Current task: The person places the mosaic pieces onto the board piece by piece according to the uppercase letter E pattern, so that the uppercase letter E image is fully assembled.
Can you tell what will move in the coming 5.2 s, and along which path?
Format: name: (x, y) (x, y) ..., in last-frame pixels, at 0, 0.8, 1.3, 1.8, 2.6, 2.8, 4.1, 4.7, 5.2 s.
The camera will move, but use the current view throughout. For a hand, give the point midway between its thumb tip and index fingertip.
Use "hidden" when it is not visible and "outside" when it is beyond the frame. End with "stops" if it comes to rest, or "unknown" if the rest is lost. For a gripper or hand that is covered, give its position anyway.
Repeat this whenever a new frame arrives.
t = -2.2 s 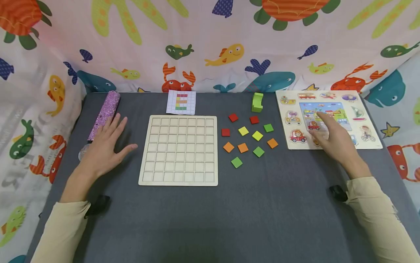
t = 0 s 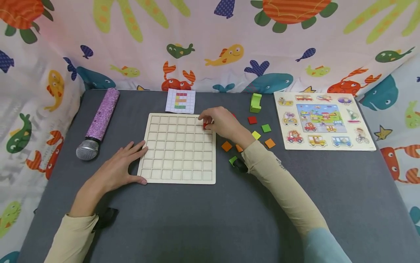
red square tile: (205, 126) (171, 128) stops
red square tile: (234, 115) (234, 115) (234, 115) (234, 115) (231, 118) (232, 119) (179, 128) stops
right hand: (204, 124) (170, 125) (170, 125) (197, 116) (232, 118) (233, 116) (180, 126) (182, 126) (219, 117)

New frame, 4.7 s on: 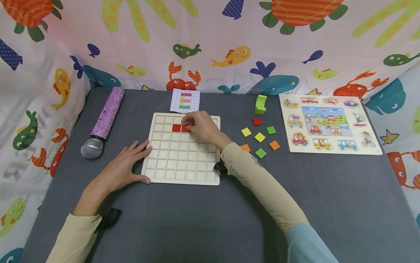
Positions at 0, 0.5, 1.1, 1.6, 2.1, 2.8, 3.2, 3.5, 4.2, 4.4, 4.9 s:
red square tile: (257, 122) (257, 122) (256, 121) (257, 123) (244, 123) (203, 125) (194, 128) stops
right hand: (187, 126) (224, 118) (258, 120) (256, 121) (243, 121) (202, 123) (192, 125) (193, 126) (195, 126) (203, 123) (239, 127)

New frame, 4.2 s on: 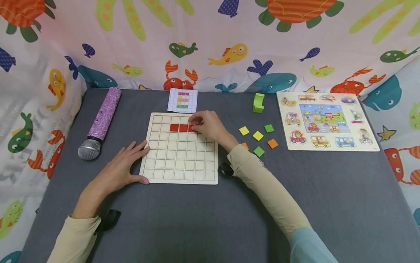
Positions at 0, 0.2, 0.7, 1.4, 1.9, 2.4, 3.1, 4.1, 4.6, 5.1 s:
yellow square tile: (244, 131) (244, 131) (244, 131) (243, 128) (215, 129) (185, 135) (172, 136) stops
right hand: (192, 125) (201, 123) (237, 126) (244, 125) (216, 126) (186, 131) (173, 132) (173, 133) (189, 129) (236, 122)

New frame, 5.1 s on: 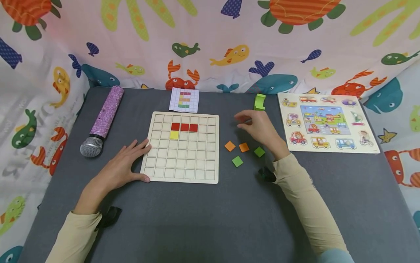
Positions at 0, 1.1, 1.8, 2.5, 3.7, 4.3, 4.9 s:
orange square tile: (272, 145) (272, 145) (272, 145) (275, 148) (187, 142) (172, 144) (172, 144)
right hand: (237, 122) (261, 133) (267, 139) (272, 144) (187, 138) (171, 142) (171, 142)

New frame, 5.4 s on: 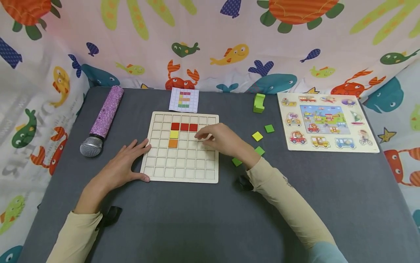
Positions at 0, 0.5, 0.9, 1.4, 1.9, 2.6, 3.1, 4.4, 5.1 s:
orange square tile: (230, 145) (230, 145) (230, 148) (209, 147) (185, 145) stops
orange square tile: (244, 147) (244, 147) (244, 147) (244, 147) (244, 147) (244, 147) hidden (236, 145) (198, 142)
right hand: (200, 140) (226, 145) (227, 144) (207, 142) (184, 140) (181, 141) (209, 135) (234, 141) (196, 139)

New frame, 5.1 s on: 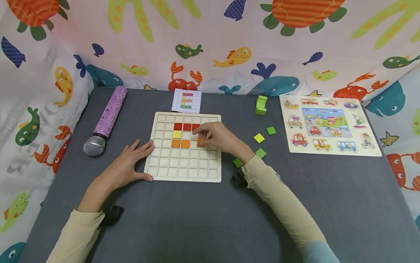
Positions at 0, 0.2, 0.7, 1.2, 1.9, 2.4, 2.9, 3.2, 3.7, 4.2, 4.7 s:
yellow square tile: (259, 138) (259, 138) (259, 138) (259, 138) (259, 138) (258, 140) (259, 141) (248, 139) (212, 139) (187, 148) (173, 151)
right hand: (198, 139) (193, 140) (192, 141) (192, 141) (247, 133) (256, 137) (257, 139) (247, 135) (211, 137) (187, 146) (172, 148)

